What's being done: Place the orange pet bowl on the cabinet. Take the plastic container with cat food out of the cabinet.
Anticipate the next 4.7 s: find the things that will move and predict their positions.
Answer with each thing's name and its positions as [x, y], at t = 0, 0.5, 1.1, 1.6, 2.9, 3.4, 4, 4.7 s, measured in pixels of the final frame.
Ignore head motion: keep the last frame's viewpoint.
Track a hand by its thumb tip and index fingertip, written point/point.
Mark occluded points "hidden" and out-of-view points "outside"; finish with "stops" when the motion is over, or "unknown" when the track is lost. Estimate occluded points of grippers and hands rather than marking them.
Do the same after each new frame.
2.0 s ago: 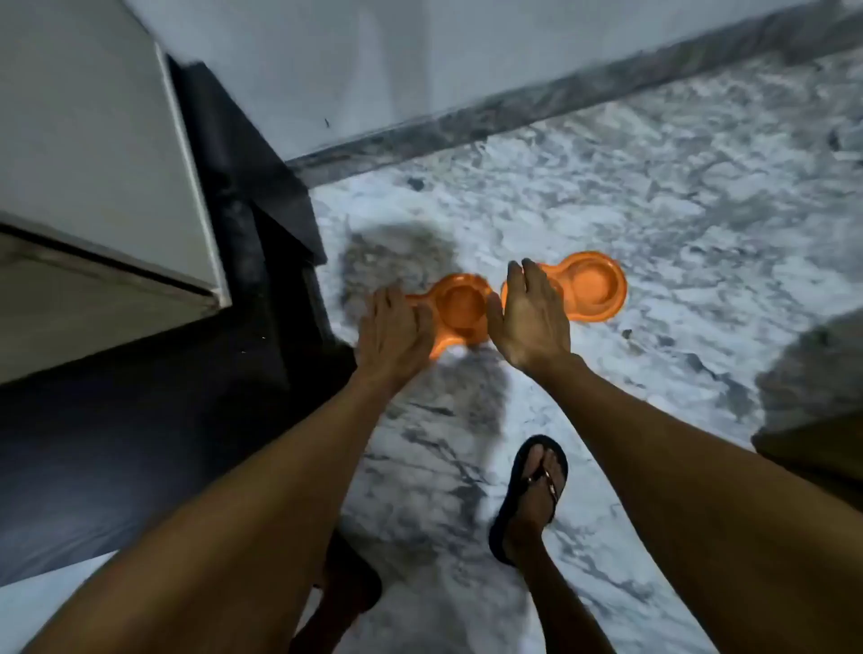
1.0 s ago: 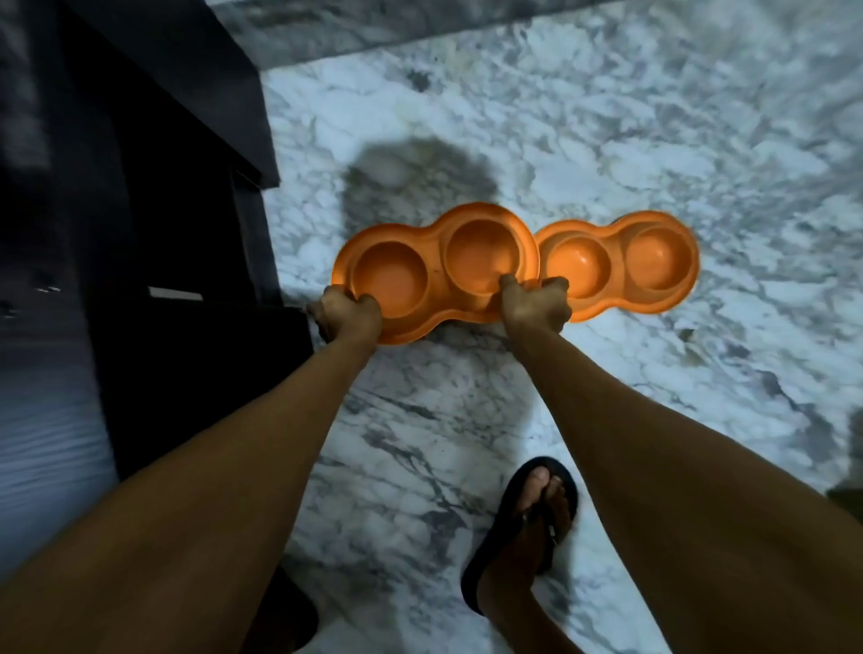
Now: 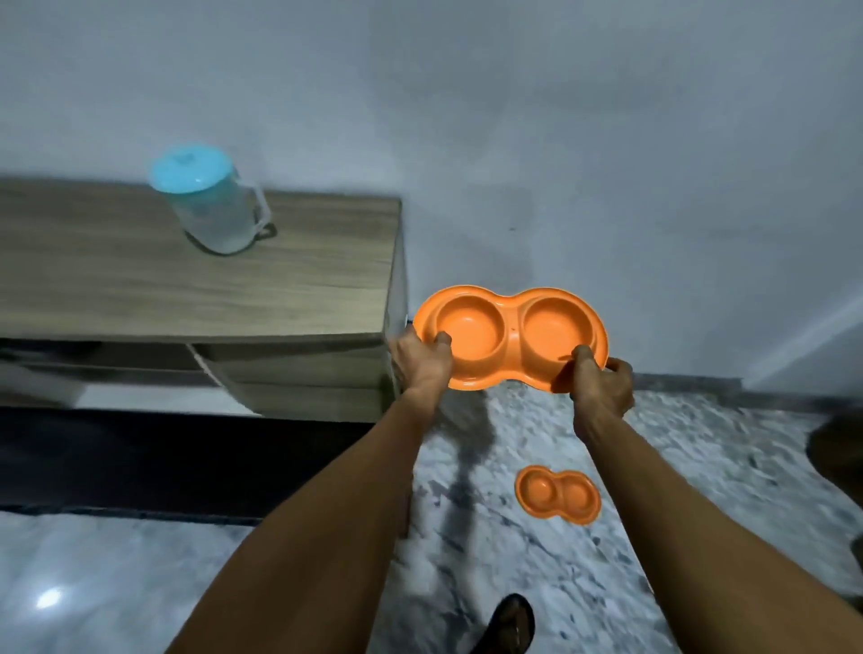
orange double pet bowl: [512, 337] [229, 323] [52, 271] [91, 247] [115, 252] stops
clear plastic food container: hidden [36, 347] [36, 347] [36, 347] [36, 347] [36, 347] [36, 347] [12, 371]
clip-on container lid with label: hidden hidden hidden hidden hidden hidden [7, 339] outside
left hand: [441, 331]/[426, 336] [135, 324]/[132, 327] outside [24, 236]/[33, 249] outside outside outside outside
right hand: [580, 346]/[599, 358] [299, 322]/[342, 331] [107, 258]/[157, 270] [132, 242]/[173, 259] [86, 258]/[129, 277] outside/[36, 367] [57, 360]/[65, 362] [38, 365]/[42, 370]

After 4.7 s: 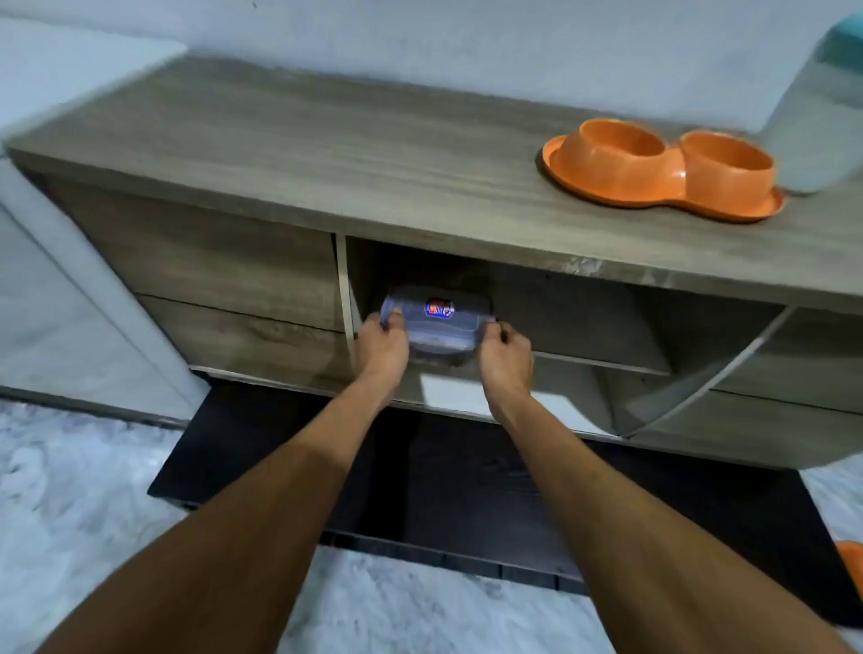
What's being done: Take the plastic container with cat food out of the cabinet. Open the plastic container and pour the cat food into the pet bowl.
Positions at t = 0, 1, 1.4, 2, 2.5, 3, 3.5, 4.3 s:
clear plastic food container: [438, 330] [482, 45] [461, 79] [460, 102] [459, 131] [459, 128] [456, 132] [455, 137]
clip-on container lid with label: [438, 310] outside [467, 33] [464, 66] [462, 99] stops
left hand: [396, 309]/[400, 322] outside/[410, 48] [415, 36]/[420, 63] [413, 65]/[415, 86] [397, 48]/[391, 108] [395, 42]/[392, 97] [443, 98]/[410, 124] [446, 119]/[409, 130]
right hand: [491, 326]/[476, 335] [584, 30]/[543, 51] [535, 66]/[510, 85] [527, 101]/[509, 112] [535, 76]/[515, 108] [535, 81]/[525, 116] [449, 65]/[464, 104] [440, 61]/[460, 102]

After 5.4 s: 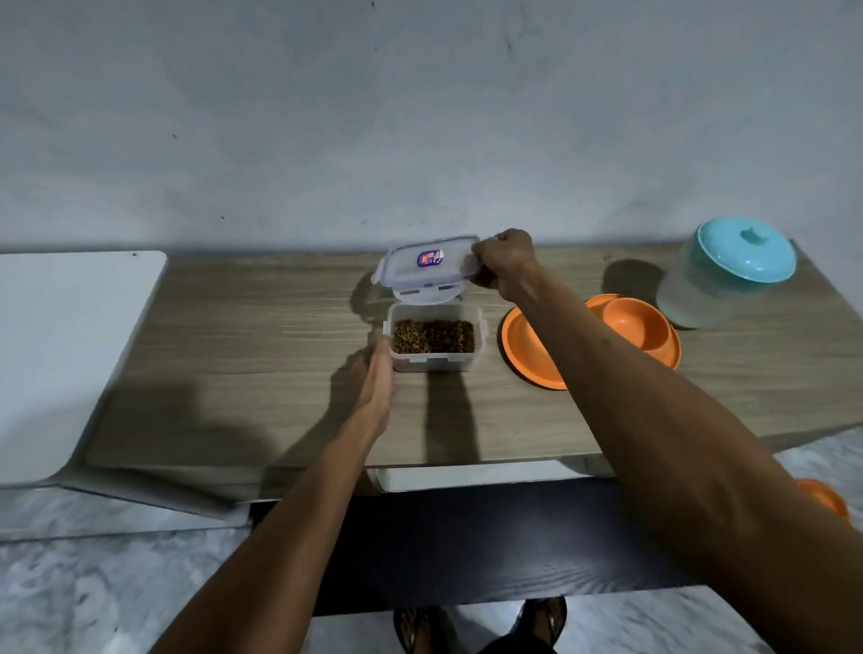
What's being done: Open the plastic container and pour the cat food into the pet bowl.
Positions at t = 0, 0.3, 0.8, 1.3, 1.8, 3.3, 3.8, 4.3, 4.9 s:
clear plastic food container: [434, 337] [434, 334] [434, 335] [433, 336] [573, 287] [638, 285] [638, 287] [637, 289] [634, 280]
clip-on container lid with label: [430, 260] [439, 262] [432, 279] stops
left hand: [382, 337]/[400, 360] [392, 344]/[396, 349] [393, 344]/[397, 353] [390, 338]/[393, 353] [521, 347]/[495, 338] [551, 379]/[519, 341] stops
right hand: [473, 252]/[482, 246] [474, 264]/[477, 258] [477, 268]/[483, 280] [473, 330]/[474, 333] [610, 279]/[616, 281] [641, 296]/[669, 286] [640, 297]/[669, 286] [638, 298]/[670, 287] [673, 278]/[682, 278]

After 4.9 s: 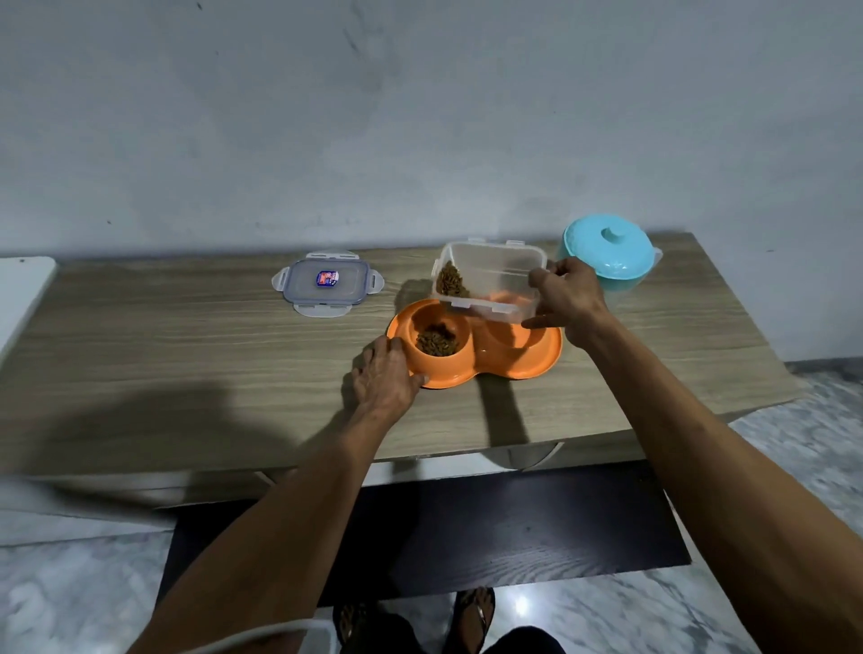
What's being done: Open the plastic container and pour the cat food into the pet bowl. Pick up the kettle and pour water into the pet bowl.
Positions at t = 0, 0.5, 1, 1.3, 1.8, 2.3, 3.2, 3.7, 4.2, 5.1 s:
clear plastic food container: [489, 279] [445, 254] [429, 264] stops
left hand: [428, 378]/[401, 344] [427, 380]/[398, 345] [425, 380]/[396, 342] [429, 379]/[397, 332] [510, 353]/[480, 310] [532, 352]/[481, 305] [526, 356]/[482, 305] stops
right hand: [529, 276]/[540, 276] [478, 246]/[483, 251] [460, 259]/[463, 264] [487, 248]/[486, 262] [647, 202]/[635, 205] [658, 235]/[644, 253] [640, 225]/[644, 241] [641, 213]/[643, 236] [641, 216]/[647, 238] [644, 217]/[650, 240]

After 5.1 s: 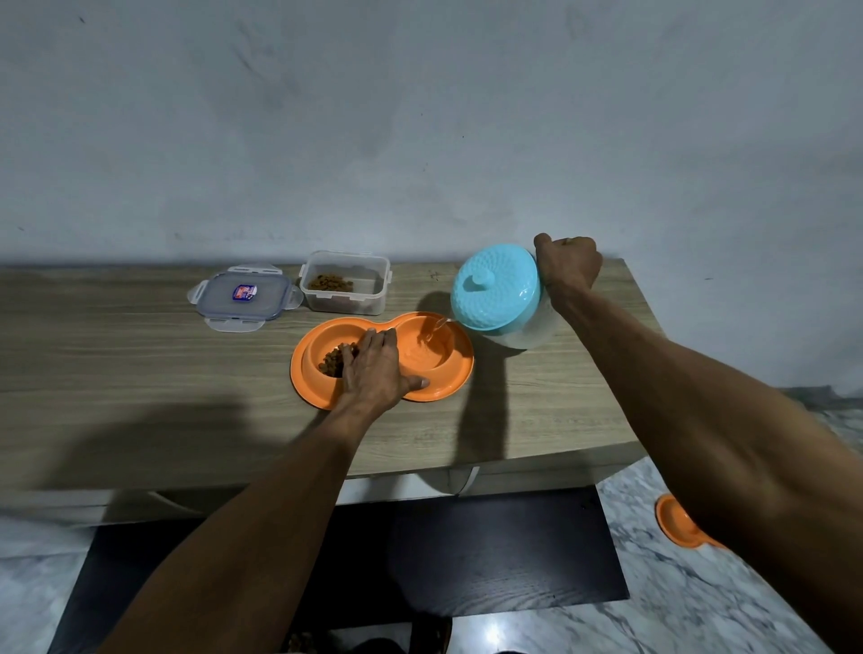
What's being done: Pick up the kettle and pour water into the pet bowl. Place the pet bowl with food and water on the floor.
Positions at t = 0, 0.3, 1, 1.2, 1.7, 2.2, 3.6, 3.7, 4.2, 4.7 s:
orange double pet bowl: [383, 359] [383, 359] [383, 359] [383, 359] [383, 359] [383, 359] [383, 359] [383, 359] [383, 361] [392, 380]
left hand: [429, 379]/[391, 325] [430, 378]/[391, 324] [428, 379]/[392, 325] [428, 379]/[392, 325] [428, 379]/[393, 325] [428, 379]/[393, 325] [430, 372]/[391, 327] [426, 363]/[385, 325] [327, 348]/[303, 376] [331, 369]/[315, 385]
right hand: [544, 242]/[547, 264] [545, 239]/[547, 263] [544, 237]/[546, 261] [542, 237]/[544, 262] [542, 238]/[547, 263] [538, 237]/[543, 259] [569, 260]/[554, 274] [586, 276]/[556, 284] [455, 337]/[476, 358] [460, 374]/[480, 396]

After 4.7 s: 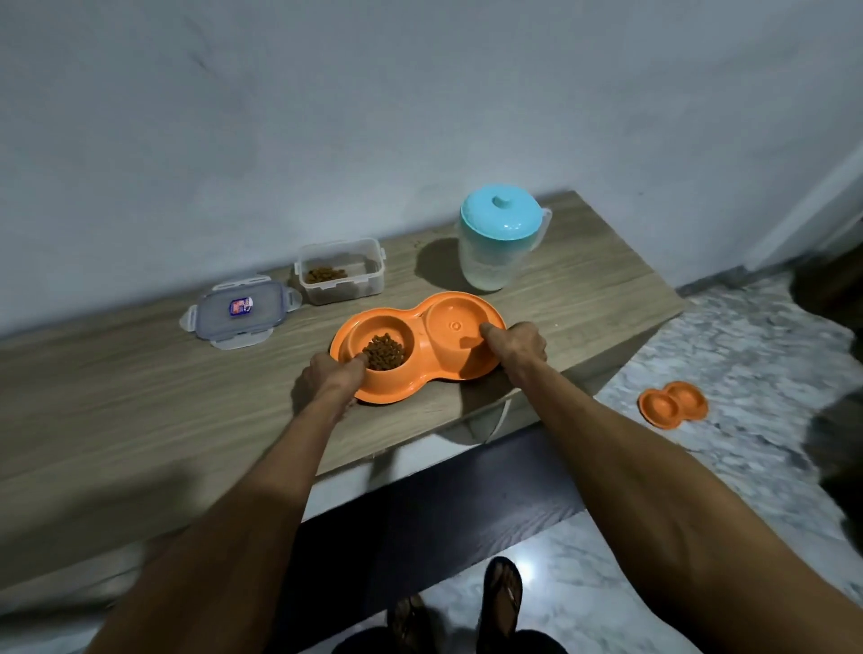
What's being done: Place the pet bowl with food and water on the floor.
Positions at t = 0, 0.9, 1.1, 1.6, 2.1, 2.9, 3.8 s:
orange double pet bowl: [419, 347] [843, 353] outside outside [751, 307] [615, 393] [620, 395]
left hand: [364, 350]/[348, 372] [775, 336]/[736, 348] [860, 318]/[807, 327] [855, 269]/[822, 278] [711, 311]/[704, 325] [591, 399]/[586, 405] [640, 399]/[621, 413]
right hand: [483, 322]/[502, 338] outside outside outside [786, 301]/[783, 313] [632, 387]/[634, 395] [683, 384]/[687, 386]

